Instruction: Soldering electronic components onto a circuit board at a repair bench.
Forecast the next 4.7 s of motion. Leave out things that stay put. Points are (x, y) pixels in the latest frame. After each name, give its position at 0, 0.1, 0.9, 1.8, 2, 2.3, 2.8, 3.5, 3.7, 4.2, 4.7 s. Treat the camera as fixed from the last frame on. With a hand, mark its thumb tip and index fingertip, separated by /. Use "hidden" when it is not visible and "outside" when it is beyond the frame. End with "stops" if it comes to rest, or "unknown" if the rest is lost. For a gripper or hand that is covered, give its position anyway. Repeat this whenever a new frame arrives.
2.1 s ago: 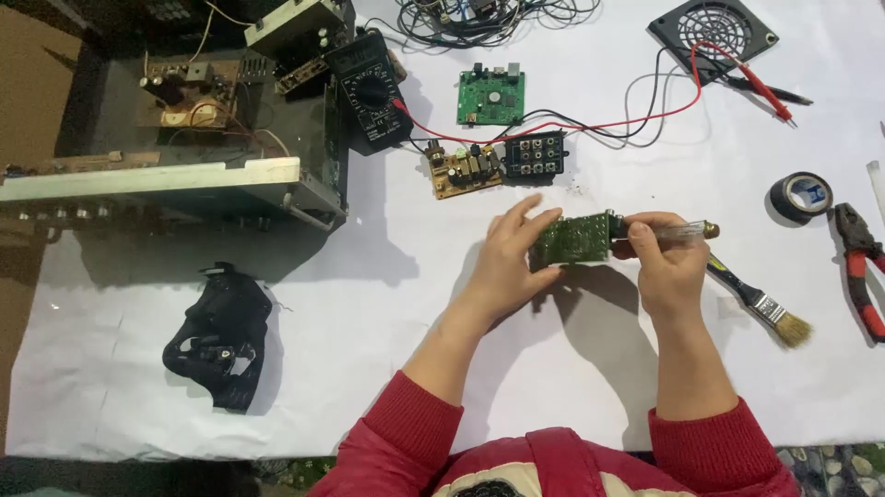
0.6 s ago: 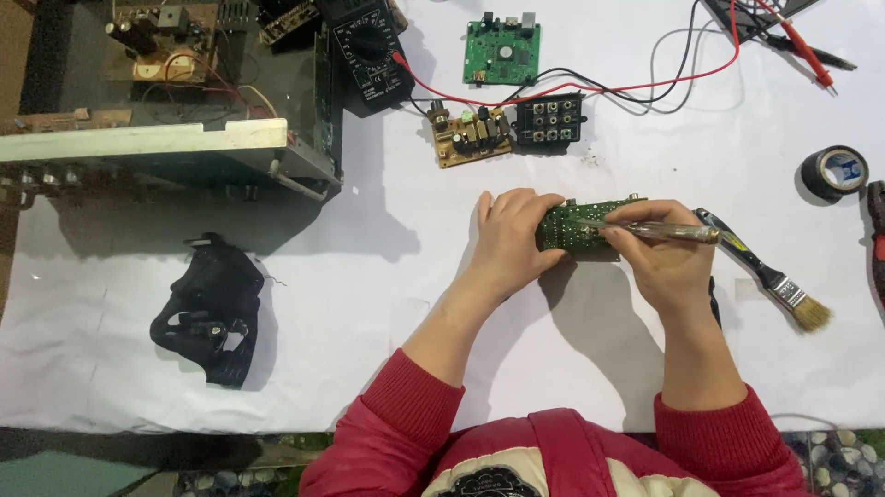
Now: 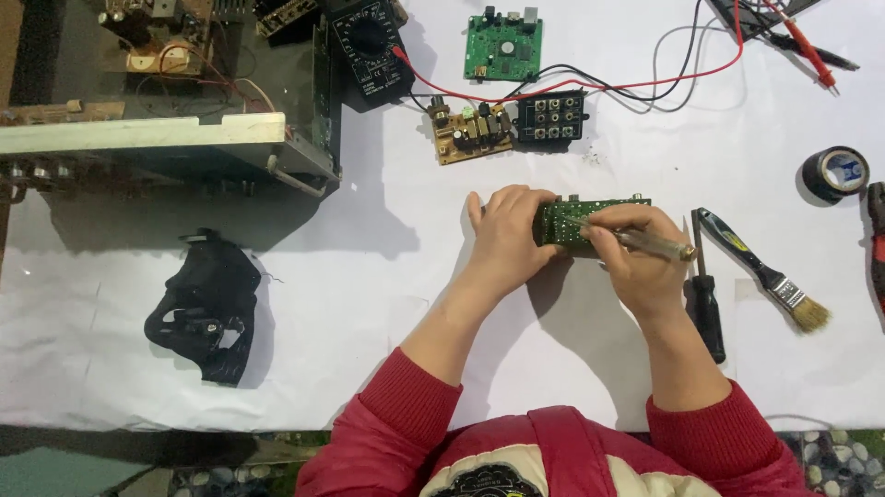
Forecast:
clear-handled tester screwdriver: (636, 239) (635, 239) (635, 238) (649, 242) (650, 242) (661, 241) (657, 239) (654, 240) (659, 238) stops
right hand: (587, 223)/(600, 221) (584, 226)/(597, 223) (590, 230)/(606, 222) (600, 233)/(616, 233) (599, 235)/(616, 231) (604, 231)/(624, 231) (606, 228)/(622, 226) (600, 233)/(614, 229) (605, 229)/(619, 226) (613, 228)/(627, 224) (614, 229)/(628, 226)

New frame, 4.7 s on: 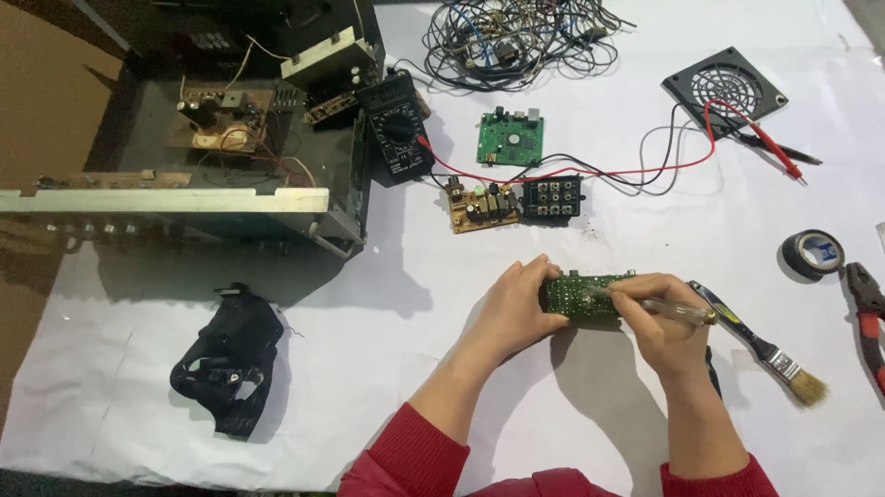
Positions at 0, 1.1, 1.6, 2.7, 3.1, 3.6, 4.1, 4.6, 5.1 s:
clear-handled tester screwdriver: (660, 306) (678, 303) (677, 300) (689, 297) (700, 297) (708, 300) (703, 299) (716, 301) (720, 301)
right hand: (613, 297)/(626, 295) (634, 292)/(641, 290) (636, 291)/(644, 287) (639, 285)/(646, 286) (645, 281)/(654, 281) (653, 284)/(666, 289) (648, 281)/(662, 287) (662, 287)/(672, 288) (671, 285)/(678, 287)

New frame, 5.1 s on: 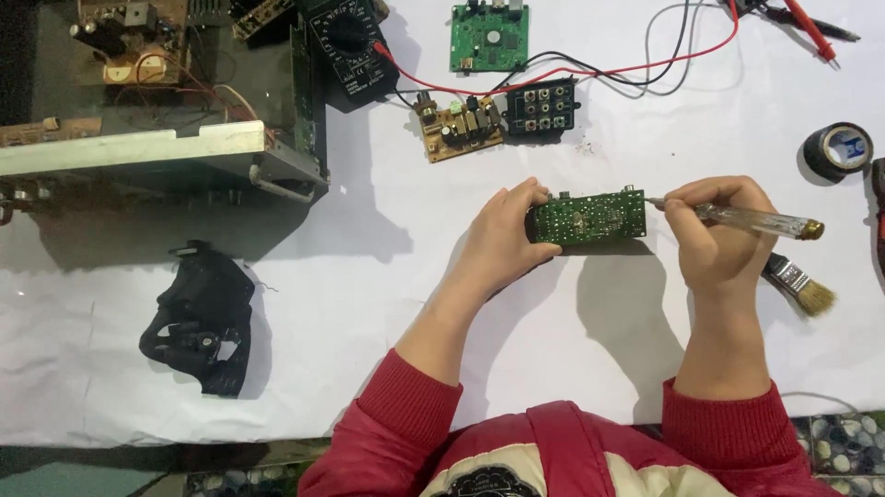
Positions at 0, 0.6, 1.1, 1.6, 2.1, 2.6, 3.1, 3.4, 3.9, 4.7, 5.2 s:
clear-handled tester screwdriver: (736, 217) (631, 243) (646, 235) (650, 233) (663, 235) (657, 234) (669, 233) (675, 230) (687, 227) (690, 226) (708, 221)
right hand: (679, 202)/(687, 205) (573, 232)/(581, 221) (586, 221)/(597, 217) (588, 223)/(597, 214) (600, 223)/(608, 217) (596, 224)/(602, 218) (610, 221)/(612, 210) (613, 214)/(618, 207) (620, 211)/(627, 208) (621, 215)/(626, 215) (637, 211)/(641, 210)

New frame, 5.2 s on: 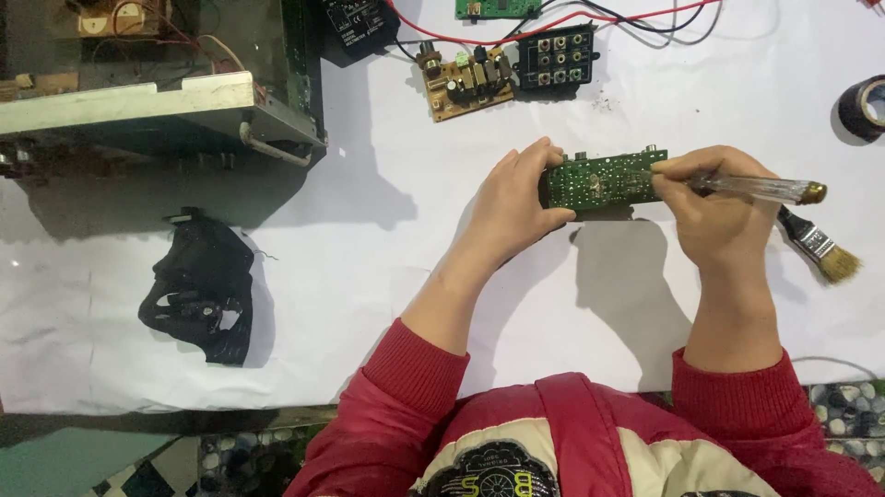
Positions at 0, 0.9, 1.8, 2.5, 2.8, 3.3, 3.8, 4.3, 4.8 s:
clear-handled tester screwdriver: (736, 184) (753, 181) (669, 201) (673, 197) (715, 188) (703, 192) (713, 188) stops
right hand: (658, 173)/(662, 172) (675, 169)/(681, 168) (594, 196)/(604, 188) (597, 195)/(609, 185) (634, 177)/(645, 177) (623, 183)/(636, 182) (635, 179)/(647, 180) (634, 179)/(643, 178) (636, 180)/(644, 173)

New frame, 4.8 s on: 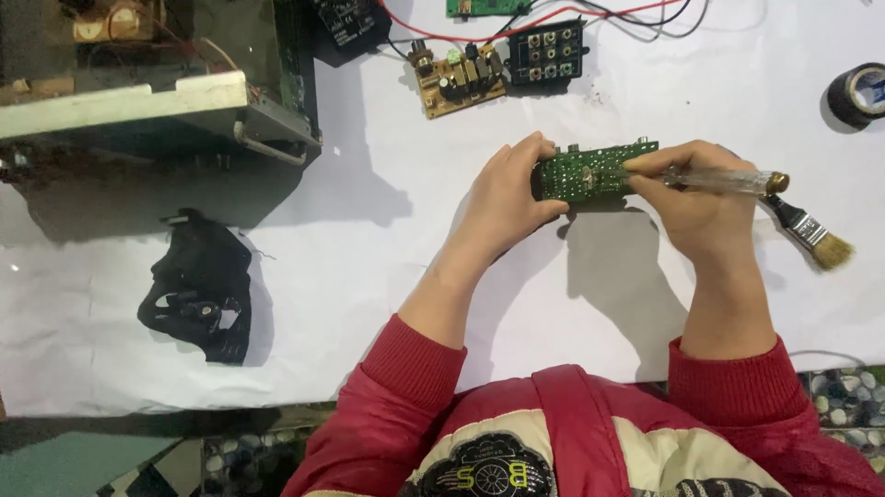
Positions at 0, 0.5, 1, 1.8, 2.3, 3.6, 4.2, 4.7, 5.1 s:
clear-handled tester screwdriver: (704, 178) (699, 180) (693, 187) (703, 186) (696, 178) (717, 167) (709, 164) (725, 160) (718, 160)
left hand: (562, 211)/(550, 162) (562, 210)/(550, 165) (562, 210)/(549, 163) (562, 208)/(553, 163) (568, 203)/(551, 134) (553, 204)/(555, 150) stops
right hand: (629, 172)/(636, 164) (626, 174)/(634, 167) (622, 175)/(641, 178) (634, 171)/(652, 175) (625, 171)/(640, 172) (639, 149)/(665, 157) (638, 151)/(661, 155) (654, 148)/(671, 154) (649, 153)/(663, 158)

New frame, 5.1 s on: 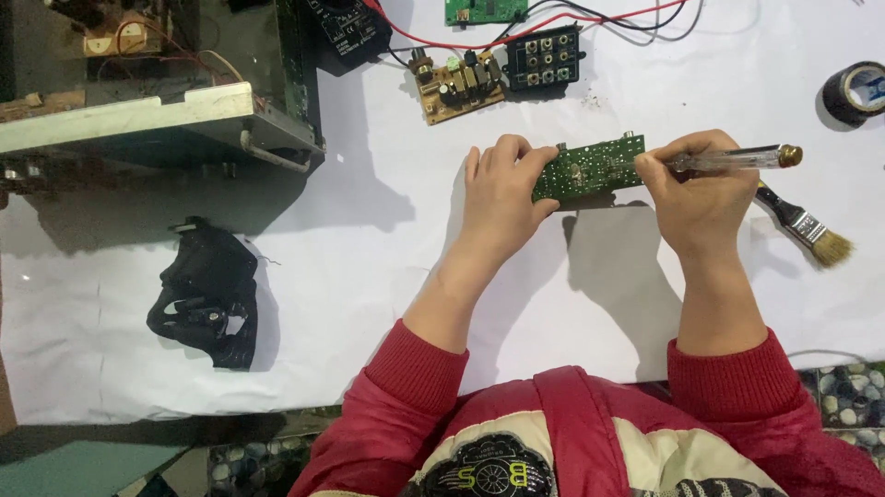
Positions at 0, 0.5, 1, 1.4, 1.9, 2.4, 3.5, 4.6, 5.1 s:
clear-handled tester screwdriver: (714, 160) (716, 162) (700, 170) (696, 171) (693, 176) (691, 176) (698, 177) (704, 179) (705, 176)
right hand: (647, 155)/(660, 159) (644, 153)/(666, 159) (632, 159)/(649, 163) (630, 160)/(642, 162) (625, 164)/(635, 168) (625, 168)/(632, 168) (630, 163)/(638, 166) stops

